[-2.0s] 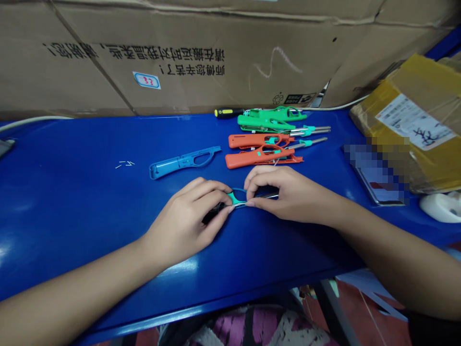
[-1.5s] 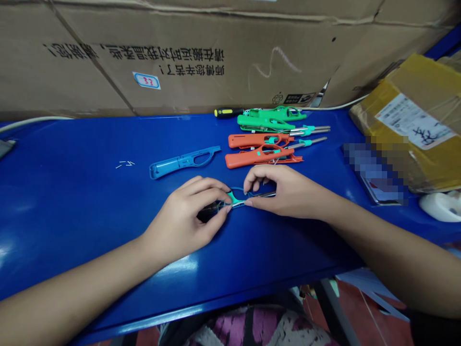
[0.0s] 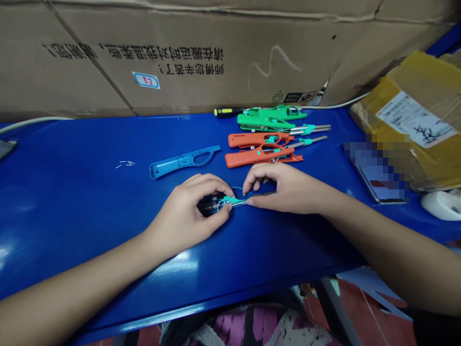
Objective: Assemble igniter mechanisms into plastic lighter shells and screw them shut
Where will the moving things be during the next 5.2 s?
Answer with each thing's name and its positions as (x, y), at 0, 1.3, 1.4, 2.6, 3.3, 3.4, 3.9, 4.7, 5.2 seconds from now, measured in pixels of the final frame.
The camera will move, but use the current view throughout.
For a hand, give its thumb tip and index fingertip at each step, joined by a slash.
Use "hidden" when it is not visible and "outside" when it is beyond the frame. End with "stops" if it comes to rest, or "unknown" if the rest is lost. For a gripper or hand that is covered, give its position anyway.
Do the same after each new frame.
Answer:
right hand: (253, 200)/(246, 195) (252, 201)/(244, 198) (251, 200)/(244, 199) (251, 200)/(246, 200) (255, 199)/(246, 200) (256, 199)/(248, 200) (257, 194)/(246, 194) (254, 185)/(249, 184) (239, 199)/(237, 193)

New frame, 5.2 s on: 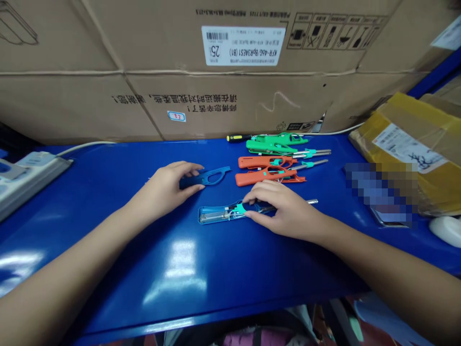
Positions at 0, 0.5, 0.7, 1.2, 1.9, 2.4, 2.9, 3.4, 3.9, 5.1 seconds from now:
blue plastic lighter cover half: (200, 179) (218, 187) (230, 200) (237, 210) (229, 210) (229, 209) (229, 212) (230, 214) (232, 213) (235, 204)
blue lighter shell with igniter mechanism: (246, 210) (249, 213) (249, 213) (249, 213) (248, 213) (247, 212) (247, 214) (248, 215) (249, 214) (250, 198)
left hand: (207, 186)/(204, 172) (217, 197)/(215, 201) (232, 208)/(230, 200) (231, 224)/(240, 196) (223, 220)/(228, 204) (221, 220)/(225, 206) (221, 223)/(226, 209) (222, 225)/(225, 210) (224, 225)/(224, 210) (226, 215)/(222, 201)
right hand: (248, 213)/(246, 208) (259, 175)/(259, 178) (256, 203)/(262, 202) (264, 219)/(259, 201) (260, 209)/(263, 204) (263, 213)/(263, 210) (265, 213)/(267, 212) (267, 215)/(267, 214) (265, 214)/(272, 217) (263, 205)/(267, 200)

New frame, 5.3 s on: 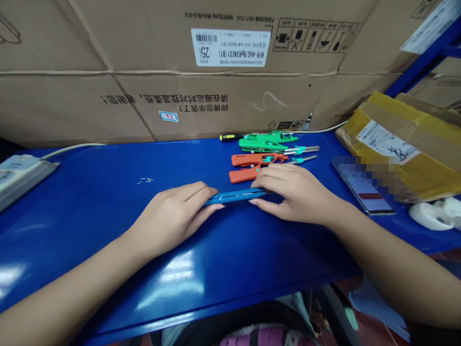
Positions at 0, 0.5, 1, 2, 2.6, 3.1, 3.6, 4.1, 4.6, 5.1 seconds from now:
blue plastic lighter cover half: (229, 198) (229, 200) (228, 200) (229, 203) (228, 203) (228, 202) (226, 194) (205, 181) stops
blue lighter shell with igniter mechanism: (243, 193) (243, 194) (243, 198) (244, 205) stops
left hand: (220, 209)/(217, 198) (219, 212)/(219, 202) (224, 209)/(224, 200) (228, 213)/(229, 200) (228, 212)/(227, 198) (230, 213)/(229, 198) (227, 205)/(226, 192) (204, 180)/(207, 173) (224, 213)/(236, 207) (225, 214)/(239, 206)
right hand: (254, 201)/(256, 193) (253, 201)/(251, 195) (248, 209)/(246, 200) (245, 210)/(247, 206) (245, 207)/(247, 203) (252, 205)/(248, 204) (248, 208)/(249, 199) (248, 203)/(245, 193) stops

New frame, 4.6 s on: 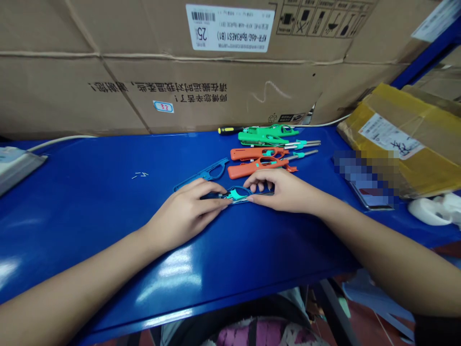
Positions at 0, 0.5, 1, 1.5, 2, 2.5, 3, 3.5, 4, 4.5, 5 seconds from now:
small teal plastic trigger: (234, 194) (236, 195) (236, 195) (237, 198) (236, 197) (238, 200) (247, 184) (239, 183) stops
left hand: (223, 208)/(235, 203) (224, 209)/(238, 201) (225, 209)/(235, 204) (232, 208)/(233, 201) (230, 208)/(232, 203) (229, 213)/(233, 211) (229, 213)/(234, 212) (229, 212)/(233, 212) (229, 210)/(233, 214) (229, 207)/(230, 209) (223, 209)/(232, 209)
right hand: (248, 198)/(246, 191) (250, 199)/(245, 191) (252, 199)/(244, 190) (251, 199)/(246, 194) (246, 198)/(246, 201) (251, 202)/(251, 206) (258, 186)/(259, 192) (247, 208)/(245, 211) (248, 205)/(246, 209) stops

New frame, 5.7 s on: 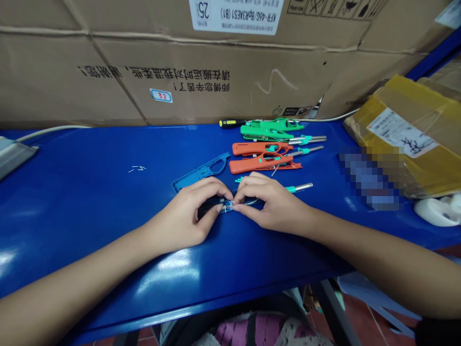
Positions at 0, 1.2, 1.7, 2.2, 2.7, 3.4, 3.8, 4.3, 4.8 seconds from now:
left hand: (223, 205)/(235, 204) (222, 213)/(236, 203) (217, 215)/(221, 202) (214, 213)/(211, 208) (219, 211)/(214, 209) (214, 208)/(221, 205) (217, 207)/(223, 204) (219, 204)/(219, 203) (219, 208)/(219, 205)
right hand: (235, 206)/(236, 210) (252, 200)/(247, 203) (256, 203)/(250, 206) (243, 203)/(238, 203) (232, 210)/(233, 210) (232, 200)/(232, 204) (233, 200)/(235, 203) (238, 200)/(236, 203) (237, 203)/(236, 200)

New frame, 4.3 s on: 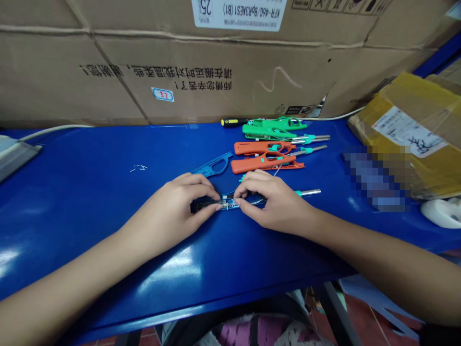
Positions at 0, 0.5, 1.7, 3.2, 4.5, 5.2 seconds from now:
small teal plastic trigger: (243, 178) (243, 178) (240, 194) stops
left hand: (220, 204)/(221, 203) (221, 209)/(220, 205) (223, 206)/(231, 196) (225, 204)/(233, 193) (227, 204)/(233, 195) (229, 206)/(235, 196)
right hand: (240, 200)/(238, 203) (239, 203)/(238, 200) (252, 196)/(255, 198) (253, 196)/(255, 201) (256, 197)/(259, 202) (252, 196)/(252, 202)

